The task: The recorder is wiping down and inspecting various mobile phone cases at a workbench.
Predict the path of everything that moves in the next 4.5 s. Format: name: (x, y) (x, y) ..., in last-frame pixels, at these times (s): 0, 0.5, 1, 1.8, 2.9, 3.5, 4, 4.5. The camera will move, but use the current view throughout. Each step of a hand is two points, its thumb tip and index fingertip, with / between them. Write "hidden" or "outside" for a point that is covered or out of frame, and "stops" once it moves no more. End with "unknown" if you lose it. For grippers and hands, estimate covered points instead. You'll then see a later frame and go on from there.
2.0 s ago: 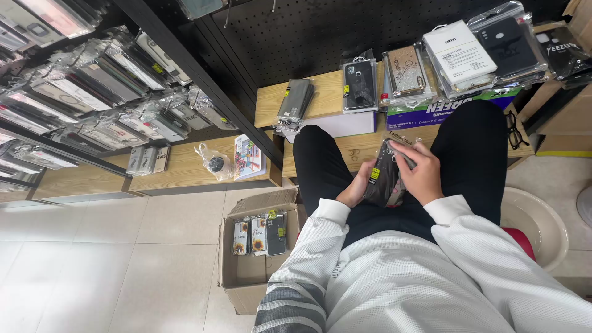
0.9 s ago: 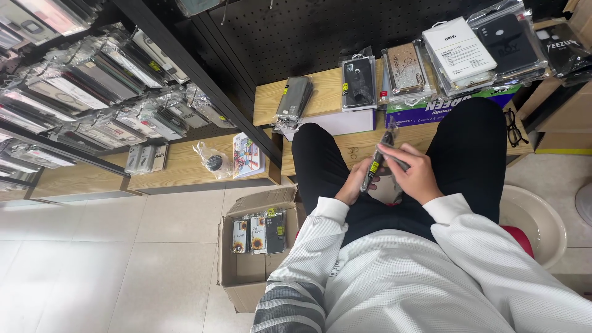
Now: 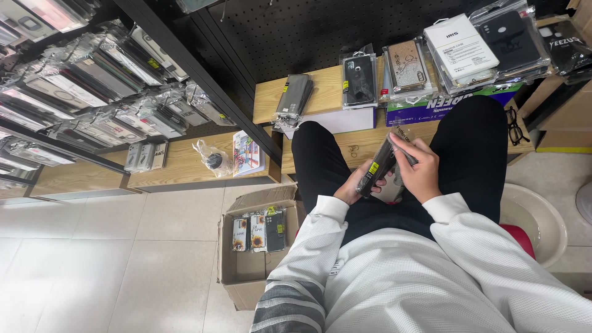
black phone case in clear plastic sleeve: (377, 165) (376, 162) (375, 160) (371, 159) (382, 161) (363, 150) (386, 164) (387, 164)
small folded gray wiping cloth: (406, 154) (406, 154) (408, 153) (384, 173) (406, 153) (386, 164) (410, 151) (414, 149)
left hand: (378, 156)/(379, 166) (372, 151)/(378, 162) (369, 152)/(381, 159) (363, 153)/(370, 160) (371, 152)/(372, 151) (347, 142)/(364, 144) (382, 151)/(383, 154) (382, 151)/(384, 151)
right hand: (396, 148)/(390, 136) (397, 150)/(390, 138) (399, 148)/(394, 136) (373, 171)/(360, 164) (399, 149)/(396, 143) (382, 165)/(375, 160) (404, 146)/(400, 141) (408, 143)/(406, 138)

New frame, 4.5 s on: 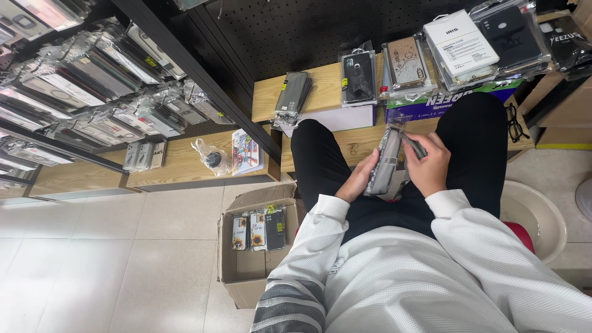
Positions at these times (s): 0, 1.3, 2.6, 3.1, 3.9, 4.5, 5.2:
small folded gray wiping cloth: (414, 146) (397, 159) (396, 159) (397, 156) (402, 150) (410, 148) (409, 148)
left hand: (382, 148)/(383, 149) (375, 143)/(380, 150) (369, 140)/(378, 147) (371, 145)/(378, 149) (366, 147)/(374, 146) (375, 148)/(379, 146) (369, 148)/(372, 145)
right hand: (408, 140)/(406, 135) (389, 158)/(381, 151) (387, 158)/(380, 151) (388, 155)/(380, 147) (394, 149)/(389, 142) (401, 145)/(398, 138) (400, 145)/(397, 138)

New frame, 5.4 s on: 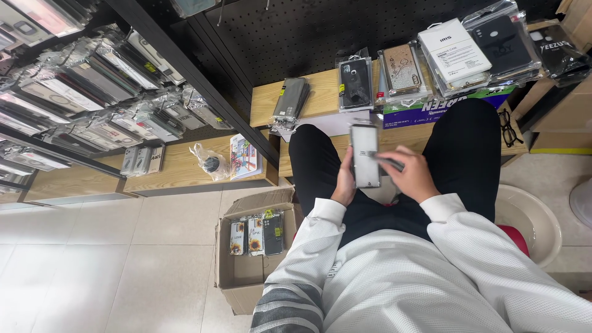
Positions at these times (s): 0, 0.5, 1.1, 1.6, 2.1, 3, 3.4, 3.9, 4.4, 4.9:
black phone case in clear plastic sleeve: (365, 155) (374, 159) (366, 155) (357, 151) (359, 152) (375, 161) (379, 165) (371, 159) (369, 158) (382, 167)
small folded gray wiping cloth: (390, 163) (398, 156) (390, 163) (375, 177) (374, 179) (399, 158) (397, 158) (382, 171) (380, 173) (412, 151)
left hand: (351, 147)/(356, 145) (360, 151)/(366, 150) (351, 146)/(361, 146) (342, 143)/(356, 141) (342, 144)/(355, 142) (358, 146)/(379, 156) (372, 156)/(381, 158) (362, 153)/(373, 160) (359, 158)/(370, 156) (375, 153)/(389, 159)
right hand: (381, 162)/(377, 157) (391, 156)/(386, 149) (382, 163)/(376, 158) (368, 178)/(361, 175) (365, 180)/(358, 177) (390, 156)/(385, 148) (388, 155)/(380, 147) (374, 169)/(365, 165) (372, 171)/(363, 166) (400, 145)/(400, 138)

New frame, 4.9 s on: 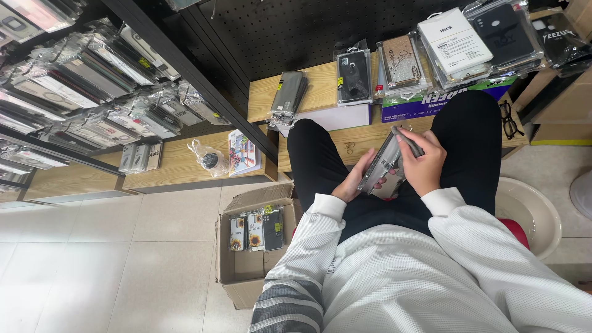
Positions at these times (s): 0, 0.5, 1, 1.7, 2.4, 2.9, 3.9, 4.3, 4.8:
black phone case in clear plastic sleeve: (381, 161) (377, 157) (370, 152) (358, 146) (364, 150) (354, 145) (364, 150) (346, 143) (360, 146)
small folded gray wiping cloth: (412, 144) (413, 143) (407, 147) (393, 157) (400, 152) (390, 158) (401, 151) (388, 163) (394, 156)
left hand: (374, 147)/(388, 152) (370, 152)/(383, 147) (355, 140)/(381, 145) (339, 140)/(354, 140) (346, 143)/(359, 144) (337, 141)/(351, 141) (347, 142)/(360, 144) (328, 142)/(340, 141) (343, 139)/(359, 141)
right hand: (399, 139)/(399, 131) (402, 139)/(401, 130) (395, 142)/(394, 135) (381, 155)/(377, 148) (388, 147)/(383, 141) (379, 156)/(374, 151) (389, 147)/(386, 141) (376, 162)/(371, 156) (382, 154)/(377, 147)

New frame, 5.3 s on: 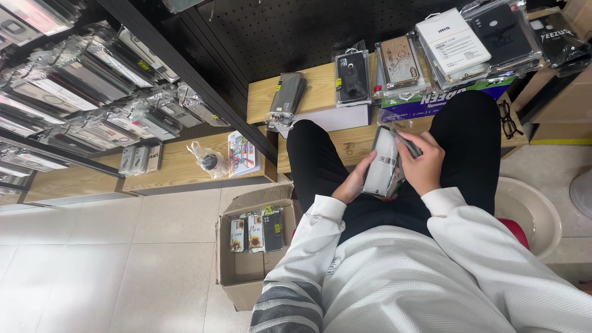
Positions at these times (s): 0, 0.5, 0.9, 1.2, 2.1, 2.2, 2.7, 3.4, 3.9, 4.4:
black phone case in clear plastic sleeve: (382, 161) (382, 162) (383, 163) (372, 155) (359, 148) (372, 153) (358, 148) (368, 151) (363, 146) (371, 149)
small folded gray wiping cloth: (410, 146) (394, 155) (399, 151) (379, 167) (381, 167) (392, 155) (382, 163) (387, 159) (402, 148) (394, 152)
left hand: (377, 151)/(379, 155) (370, 141)/(378, 152) (369, 150)/(376, 150) (351, 142)/(365, 146) (344, 139)/(352, 141) (357, 146)/(364, 144) (344, 138)/(354, 140) (351, 141)/(371, 146) (368, 148)/(366, 151) (373, 155)/(373, 153)
right hand: (400, 140)/(398, 134) (382, 153)/(377, 146) (386, 150)/(380, 142) (370, 167)/(362, 161) (375, 166)/(365, 161) (384, 157)/(378, 147) (374, 166)/(367, 160) (378, 161)/(373, 153) (390, 146)/(388, 138) (387, 149)/(382, 144)

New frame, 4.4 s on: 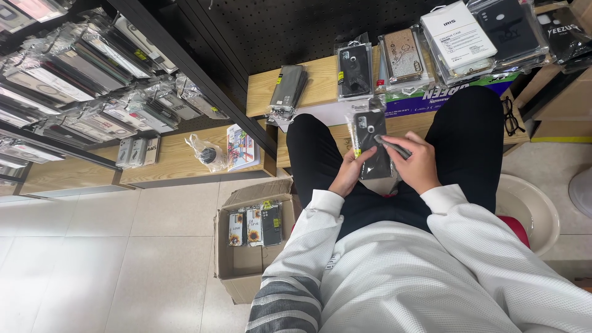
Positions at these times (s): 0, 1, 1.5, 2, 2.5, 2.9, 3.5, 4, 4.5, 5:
black phone case in clear plastic sleeve: (372, 144) (378, 150) (367, 144) (362, 142) (375, 150) (374, 148) (371, 147) (375, 150) (378, 152) (380, 154)
small folded gray wiping cloth: (396, 148) (406, 142) (391, 151) (388, 156) (404, 145) (399, 147) (390, 153) (393, 151) stops
left hand: (374, 150)/(374, 149) (379, 159)/(381, 149) (370, 151)/(370, 141) (364, 148)/(365, 139) (379, 159)/(382, 149) (368, 162)/(373, 153) (356, 136)/(373, 139) (362, 141)/(375, 143) (367, 143)/(374, 142) (381, 143)/(377, 140)
right hand: (388, 145)/(383, 139) (398, 139)/(394, 131) (383, 149)/(375, 143) (381, 152)/(372, 147) (396, 140)/(391, 133) (390, 144)/(385, 137) (384, 148)/(376, 142) (387, 147)/(381, 141) stops

